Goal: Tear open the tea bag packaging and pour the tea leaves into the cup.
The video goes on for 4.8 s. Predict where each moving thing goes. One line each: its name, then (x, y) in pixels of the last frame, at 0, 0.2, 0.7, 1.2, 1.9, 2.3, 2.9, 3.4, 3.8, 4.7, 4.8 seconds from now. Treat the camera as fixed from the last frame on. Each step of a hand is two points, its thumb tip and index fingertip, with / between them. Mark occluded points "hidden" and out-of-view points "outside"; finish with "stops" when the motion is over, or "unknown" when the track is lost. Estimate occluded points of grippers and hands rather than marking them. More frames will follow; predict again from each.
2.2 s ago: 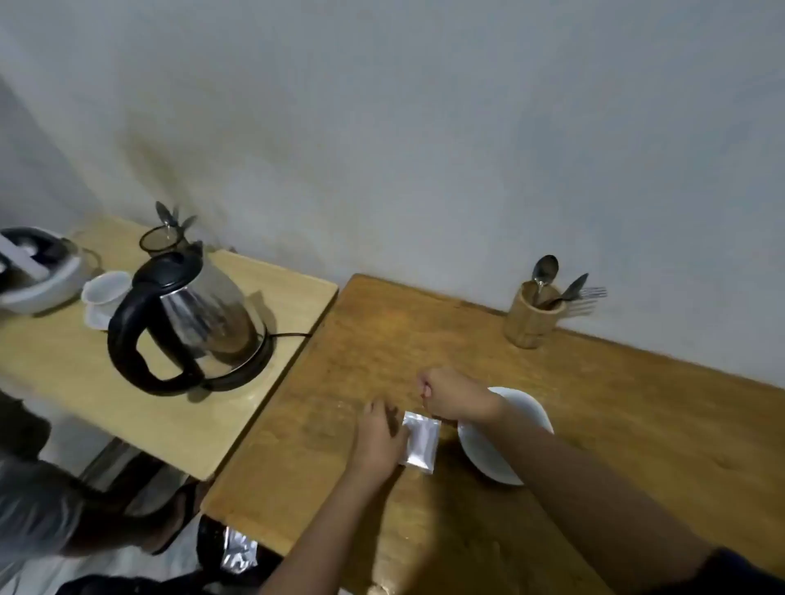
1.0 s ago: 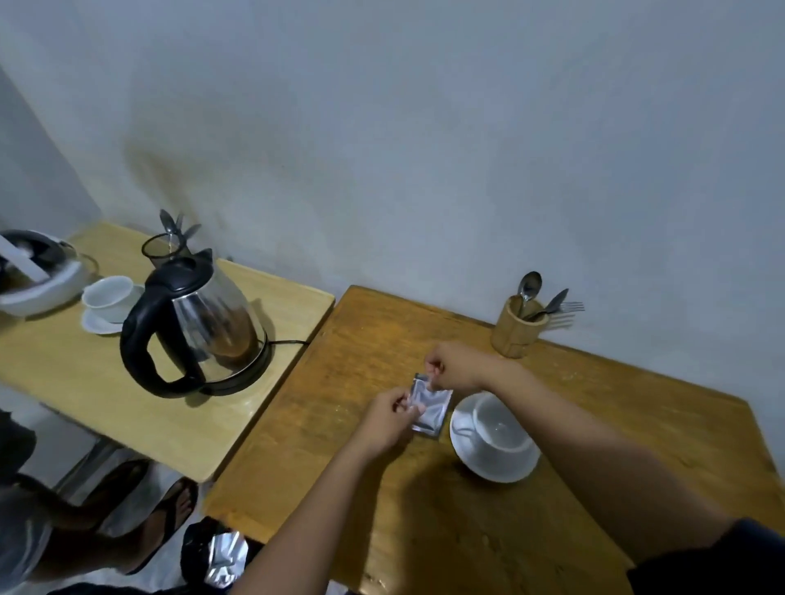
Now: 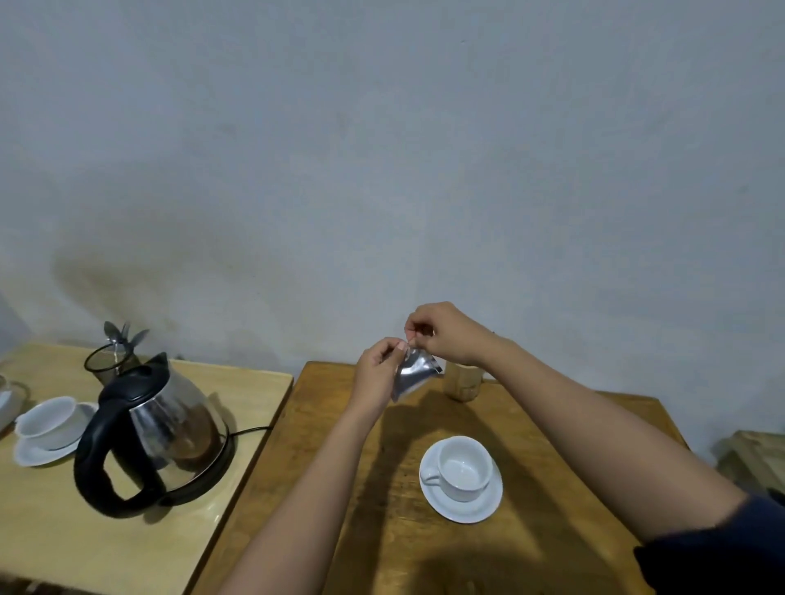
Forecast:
silver foil tea packet: (415, 372) (403, 366) (328, 368) (278, 414) (381, 410) (470, 402) (481, 452) (465, 455) (467, 459) (464, 454) (465, 452)
narrow silver foil strip: hidden hidden (336, 364) (346, 479) (359, 511) stops
left hand: (404, 343)/(412, 354) (393, 340)/(401, 350) (317, 342)/(325, 359) (261, 393)/(271, 400) (368, 383)/(375, 382) (457, 390)/(459, 386) (472, 436)/(471, 435) (452, 449)/(458, 456) (458, 449)/(462, 450) (459, 446)/(459, 445) (457, 444)/(458, 444)
right hand: (416, 339)/(412, 344) (401, 336)/(397, 341) (356, 371)/(347, 373) (361, 455)/(350, 458) (376, 436)/(383, 426) (482, 412)/(481, 410) (497, 435)/(495, 434) (479, 447)/(472, 446) (487, 447)/(481, 454) (481, 448)/(477, 448) (481, 451)/(478, 449)

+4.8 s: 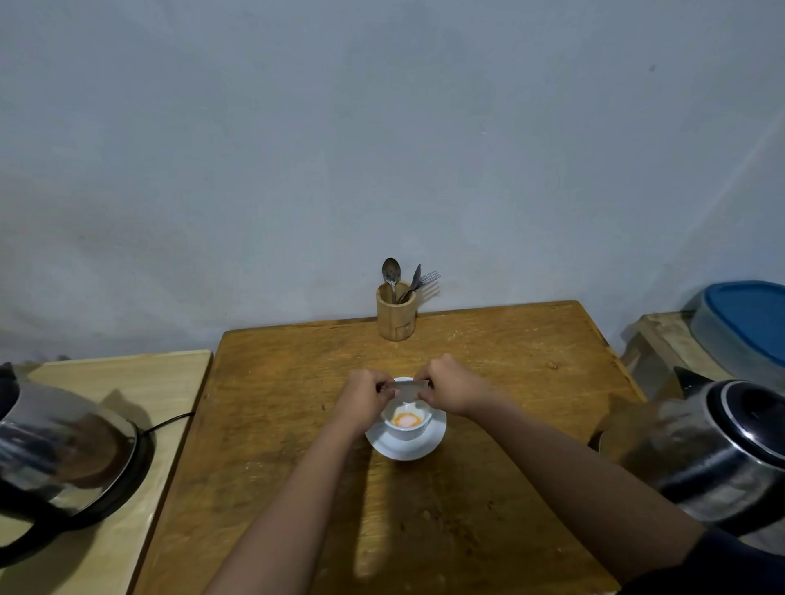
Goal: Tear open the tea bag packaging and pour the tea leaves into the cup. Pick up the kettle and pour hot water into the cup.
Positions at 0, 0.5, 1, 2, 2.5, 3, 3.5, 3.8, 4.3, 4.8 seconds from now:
silver foil tea packet: (407, 391) (401, 384) (315, 413) (317, 483) (321, 483) (308, 478) stops
steel electric kettle with black handle: (702, 456) (702, 456) (702, 456) (702, 456) (702, 456) (702, 456) (702, 456) (713, 474) (710, 416) (535, 386)
left hand: (395, 389)/(396, 387) (392, 386)/(393, 387) (305, 418)/(299, 418) (297, 487)/(300, 470) (302, 493)/(301, 463) (333, 453)/(332, 438) (372, 415)/(376, 422) (374, 414)/(379, 420) (377, 411)/(379, 413) (379, 419)/(385, 412)
right hand: (419, 391)/(416, 389) (412, 381)/(416, 391) (326, 412)/(324, 392) (331, 486)/(321, 462) (329, 491)/(324, 452) (487, 488)/(480, 477) outside outside outside (578, 304)/(595, 339)

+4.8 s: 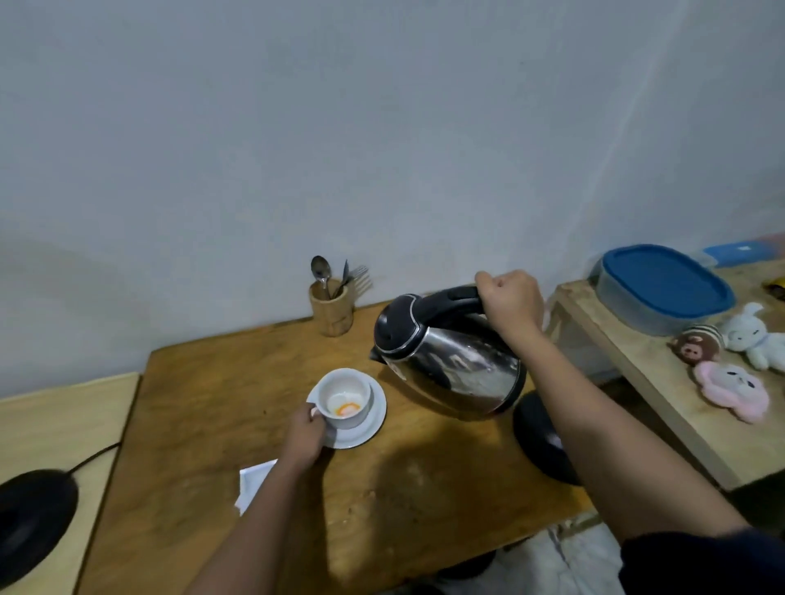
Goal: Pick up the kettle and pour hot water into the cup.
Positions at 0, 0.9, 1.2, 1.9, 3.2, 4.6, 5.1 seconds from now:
steel electric kettle with black handle: (451, 356) (417, 345) (422, 342) (419, 347) (413, 339) (418, 346) (417, 344)
right hand: (482, 276)/(496, 305) (391, 277)/(411, 297) (396, 276)/(417, 296) (395, 279)/(416, 300) (380, 274)/(400, 297) (386, 283)/(406, 304) (385, 281)/(406, 304)

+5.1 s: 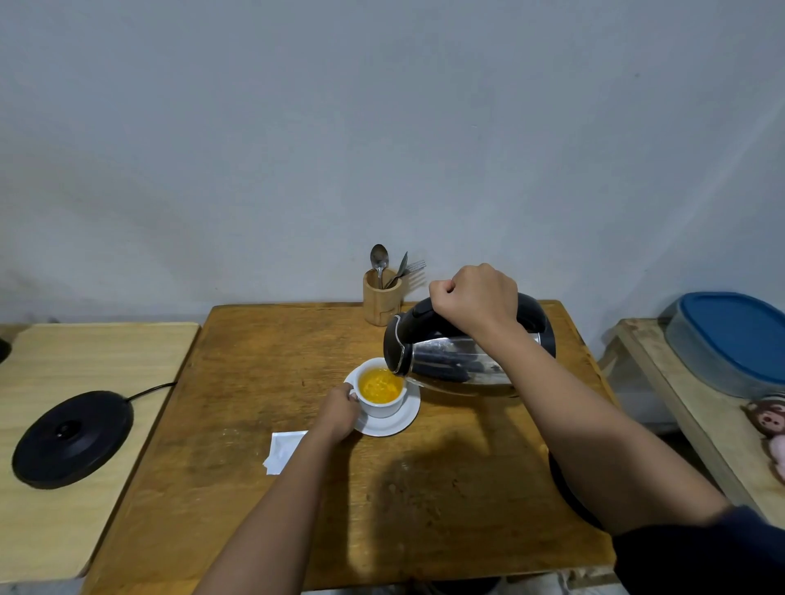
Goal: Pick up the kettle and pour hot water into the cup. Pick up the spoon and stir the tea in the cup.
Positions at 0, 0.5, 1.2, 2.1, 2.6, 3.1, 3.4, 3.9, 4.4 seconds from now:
steel electric kettle with black handle: (464, 348) (464, 355) (517, 379) (672, 453) (679, 467) (681, 471) (631, 386) stops
right hand: (445, 279)/(463, 305) (453, 283)/(469, 310) (611, 317)/(598, 348) outside/(767, 483) outside outside/(776, 523) (759, 427)/(750, 413) (425, 300)/(413, 299) (380, 281)/(377, 286)

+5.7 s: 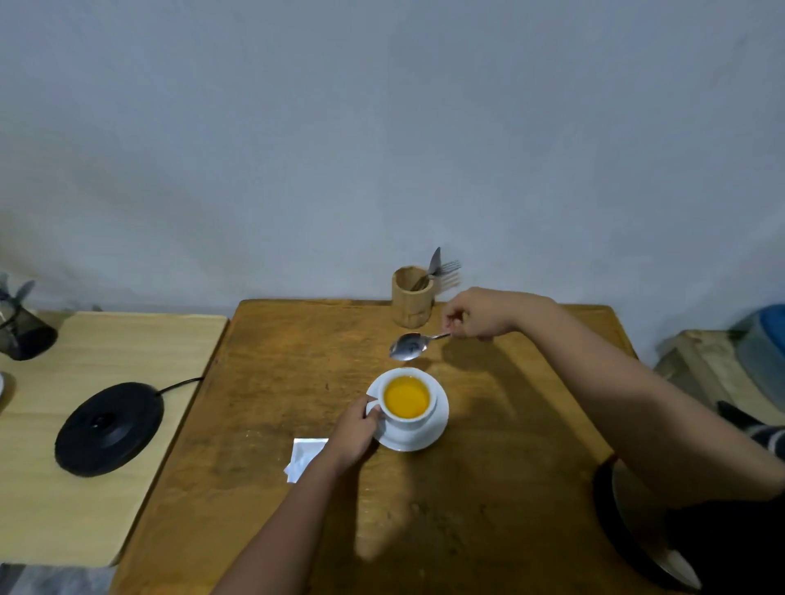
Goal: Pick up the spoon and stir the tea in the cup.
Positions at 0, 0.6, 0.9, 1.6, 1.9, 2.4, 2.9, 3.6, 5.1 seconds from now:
metal spoon: (432, 339) (412, 384) (410, 380) (423, 376) (421, 375) (411, 390) (414, 395) (415, 390) (418, 383)
right hand: (453, 328)/(449, 337) (413, 372)/(413, 372) (405, 375)/(402, 376) (431, 358)/(426, 370) (415, 364)/(411, 369) (403, 385)/(399, 390) (409, 387)/(407, 392) (407, 383)/(405, 385) (413, 376)/(409, 375)

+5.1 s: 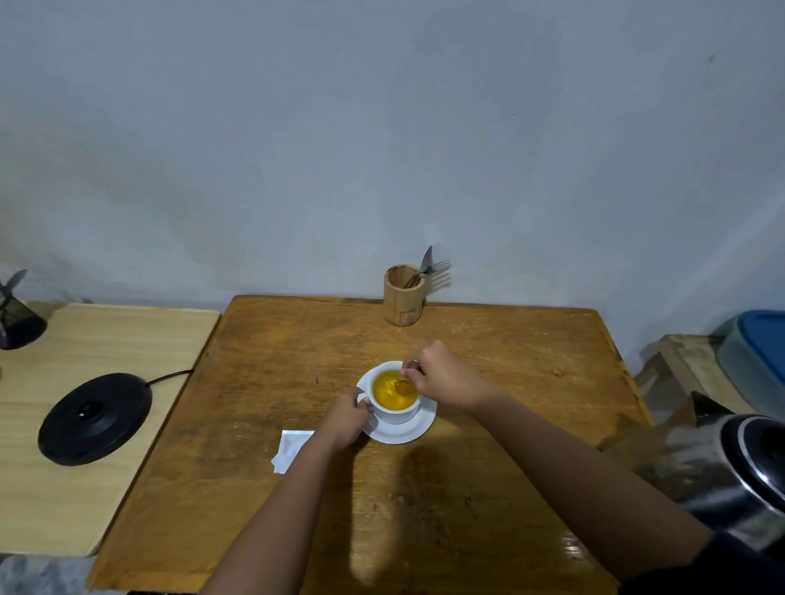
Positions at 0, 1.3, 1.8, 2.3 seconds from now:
metal spoon: (407, 375) (484, 358) (473, 419) (469, 423)
right hand: (402, 368)/(398, 368) (512, 358)/(506, 356) (480, 441)/(478, 436) (473, 438)/(470, 442)

